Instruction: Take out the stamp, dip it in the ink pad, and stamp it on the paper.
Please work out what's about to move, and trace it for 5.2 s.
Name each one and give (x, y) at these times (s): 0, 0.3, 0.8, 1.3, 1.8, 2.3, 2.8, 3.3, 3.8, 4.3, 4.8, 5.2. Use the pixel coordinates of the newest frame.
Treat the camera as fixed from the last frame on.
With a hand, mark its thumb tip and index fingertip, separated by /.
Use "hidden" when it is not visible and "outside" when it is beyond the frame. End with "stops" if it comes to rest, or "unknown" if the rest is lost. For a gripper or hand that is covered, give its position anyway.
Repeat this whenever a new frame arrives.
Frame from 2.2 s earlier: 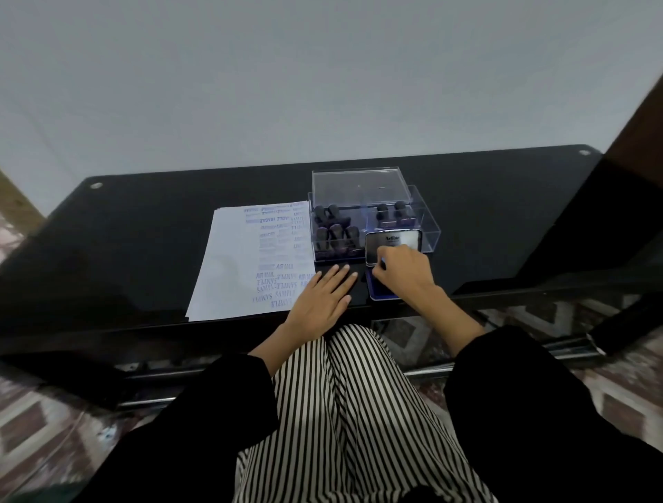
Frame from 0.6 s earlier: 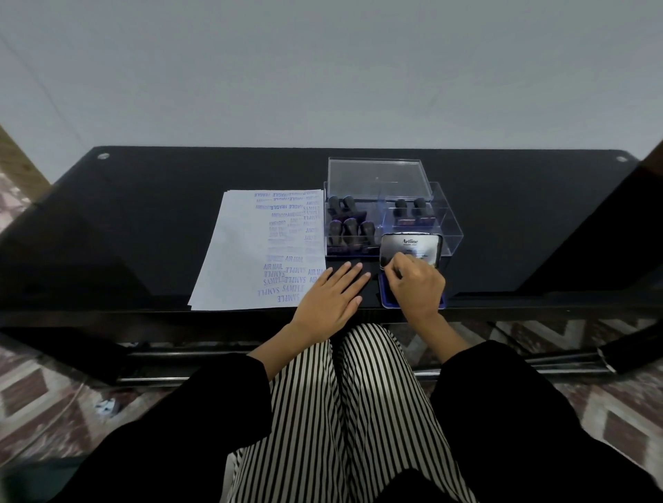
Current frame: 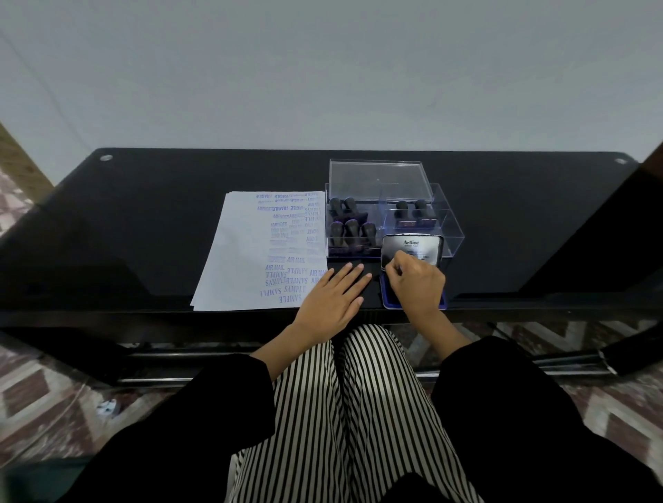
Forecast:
black rubber stamp with blue-topped handle: (401, 274) (402, 276) (400, 272) (402, 277) (342, 196) (270, 200) (264, 205) (265, 208) (264, 209) (265, 208) (285, 189) (360, 171)
left hand: (362, 297)/(369, 270) (362, 297)/(369, 270) (362, 297)/(368, 270) (363, 297)/(369, 271) (277, 211)/(291, 206) (237, 211)/(233, 196) (240, 217)/(234, 199) (241, 217)/(235, 200) (240, 217)/(235, 200) (240, 217)/(234, 200) (238, 216)/(236, 204) (267, 206)/(274, 208)
right hand: (396, 265)/(402, 276) (394, 269)/(401, 280) (392, 267)/(400, 276) (394, 272)/(400, 283) (328, 179)/(338, 201) (254, 171)/(267, 189) (247, 181)/(262, 197) (251, 184)/(262, 200) (252, 183)/(261, 199) (252, 180)/(261, 196) (286, 156)/(293, 183) (344, 159)/(349, 170)

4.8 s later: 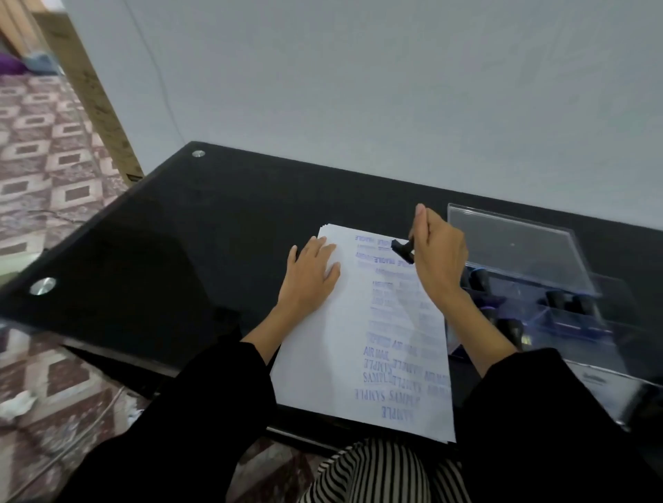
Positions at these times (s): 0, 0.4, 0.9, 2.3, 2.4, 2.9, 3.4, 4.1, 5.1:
black rubber stamp with blue-topped handle: (408, 248) (552, 263) (643, 371) (570, 427) (570, 424) (569, 437) (568, 415) (569, 424) (561, 396)
left hand: (334, 261)/(331, 243) (385, 269)/(389, 269) (521, 401)/(517, 391) (511, 427)/(520, 384) (511, 427)/(520, 384) (512, 426)/(521, 383) (512, 427)/(520, 384) (525, 447)/(517, 386) (508, 383)/(525, 373)
right hand: (423, 207)/(420, 241) (529, 239)/(531, 256) (610, 350)/(631, 365) (551, 430)/(579, 447) (550, 427)/(580, 443) (546, 433)/(574, 451) (543, 421)/(573, 433) (544, 423)/(572, 442) (541, 373)/(558, 400)

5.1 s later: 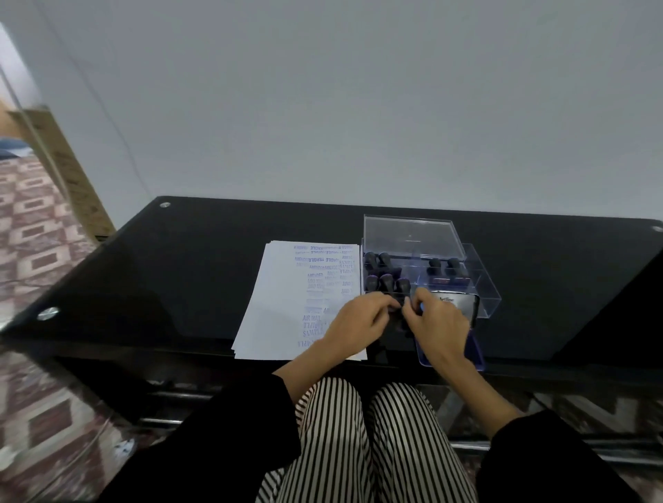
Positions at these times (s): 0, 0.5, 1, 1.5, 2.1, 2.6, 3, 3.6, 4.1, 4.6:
black rubber stamp with blue-topped handle: (420, 311) (344, 263) (306, 260) (300, 265) (301, 267) (301, 267) (300, 266) (305, 262) (326, 266) (341, 271)
left hand: (385, 308)/(397, 301) (294, 255)/(298, 244) (283, 269)/(278, 253) (283, 273)/(277, 256) (283, 273)/(278, 256) (283, 274)/(278, 256) (283, 274)/(278, 257) (283, 274)/(277, 257) (282, 274)/(278, 257) (304, 271)/(307, 256)
right hand: (408, 301)/(418, 314) (338, 241)/(347, 255) (299, 237)/(305, 250) (287, 241)/(297, 252) (292, 243)/(299, 254) (295, 244)/(300, 254) (295, 244)/(299, 254) (303, 236)/(306, 252) (331, 242)/(330, 260) (343, 241)/(347, 263)

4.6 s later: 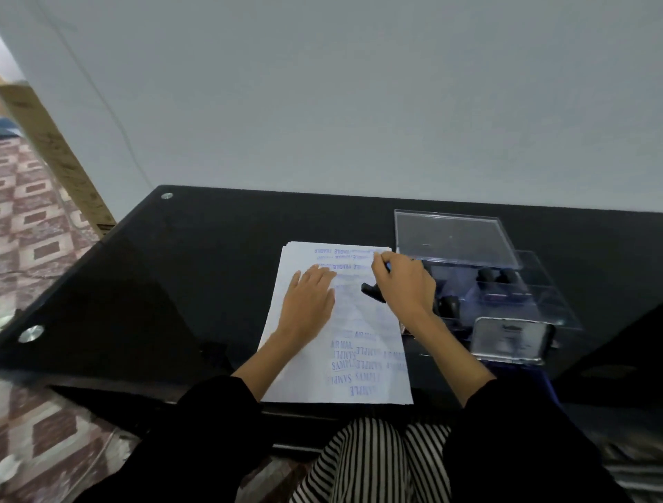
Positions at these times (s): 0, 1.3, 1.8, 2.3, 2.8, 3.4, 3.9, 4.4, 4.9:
black rubber stamp with blue-topped handle: (379, 289) (509, 370) (502, 358) (512, 377) (504, 366) (505, 366) (506, 365) (503, 355) (398, 280)
left hand: (331, 283)/(334, 265) (491, 415)/(464, 353) (488, 414)/(464, 352) (484, 404)/(455, 364) (486, 412)/(462, 354) (488, 412)/(463, 355) (483, 403)/(456, 361) (472, 380)/(468, 340) (339, 286)/(340, 278)
right hand: (381, 251)/(387, 279) (495, 362)/(513, 388) (496, 349)/(502, 367) (510, 351)/(510, 378) (494, 354)/(506, 374) (496, 355)/(506, 375) (496, 354)/(507, 374) (495, 345)/(503, 366) (396, 239)/(403, 269)

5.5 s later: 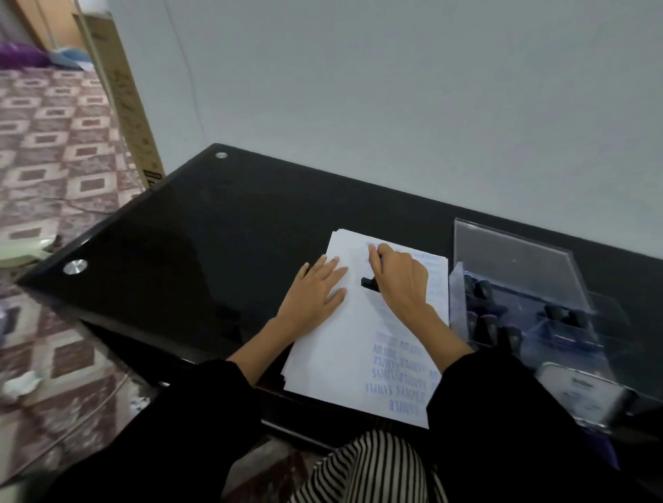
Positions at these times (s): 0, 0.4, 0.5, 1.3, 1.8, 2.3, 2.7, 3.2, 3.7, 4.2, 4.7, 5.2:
black rubber stamp with blue-topped handle: (376, 281) (369, 283) (368, 283) (367, 283) (368, 282) (368, 283) (393, 286) (404, 289) (503, 306) (628, 420) (587, 438) (576, 433)
left hand: (343, 285)/(345, 261) (343, 285)/(345, 261) (342, 285)/(345, 261) (343, 284)/(345, 261) (343, 285)/(345, 261) (344, 284)/(345, 262) (342, 285)/(346, 262) (343, 284)/(345, 262) (379, 299)/(384, 283) (523, 420)/(512, 397) (550, 459)/(522, 387) (546, 471)/(523, 389)
right hand: (376, 243)/(381, 263) (367, 246)/(376, 266) (366, 246)/(374, 267) (367, 249)/(373, 271) (364, 252)/(368, 274) (367, 250)/(371, 268) (409, 253)/(404, 274) (422, 255)/(415, 280) (505, 283)/(508, 293) (615, 400)/(626, 413) (578, 419)/(590, 430) (571, 415)/(578, 429)

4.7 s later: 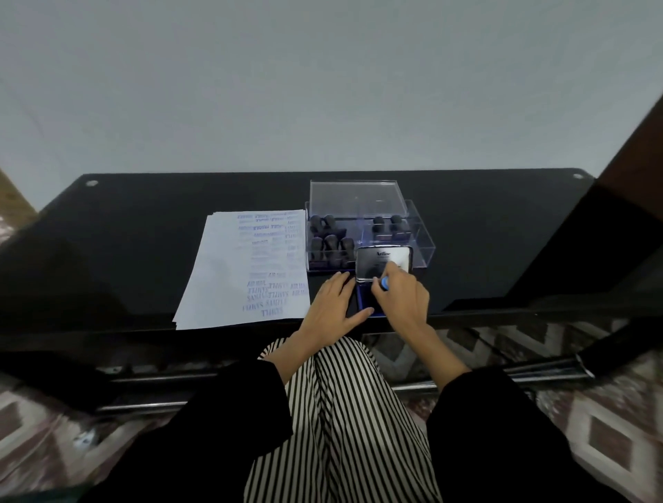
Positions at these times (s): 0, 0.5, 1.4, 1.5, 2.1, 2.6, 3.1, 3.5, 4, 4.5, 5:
left hand: (370, 306)/(353, 272) (372, 315)/(354, 274) (375, 316)/(354, 275) (375, 316)/(354, 274) (375, 315)/(354, 275) (373, 315)/(353, 274) (368, 315)/(353, 274) (369, 317)/(353, 274) (369, 314)/(353, 274) (371, 314)/(354, 274) (352, 296)/(345, 265)
right hand: (376, 274)/(386, 278) (376, 275)/(381, 281) (372, 286)/(379, 284) (372, 285)/(379, 283) (377, 293)/(382, 295) (377, 271)/(381, 275) (376, 293)/(382, 294) (379, 265)/(382, 268) (377, 286)/(382, 287) (379, 267)/(383, 271) (374, 261)/(380, 266)

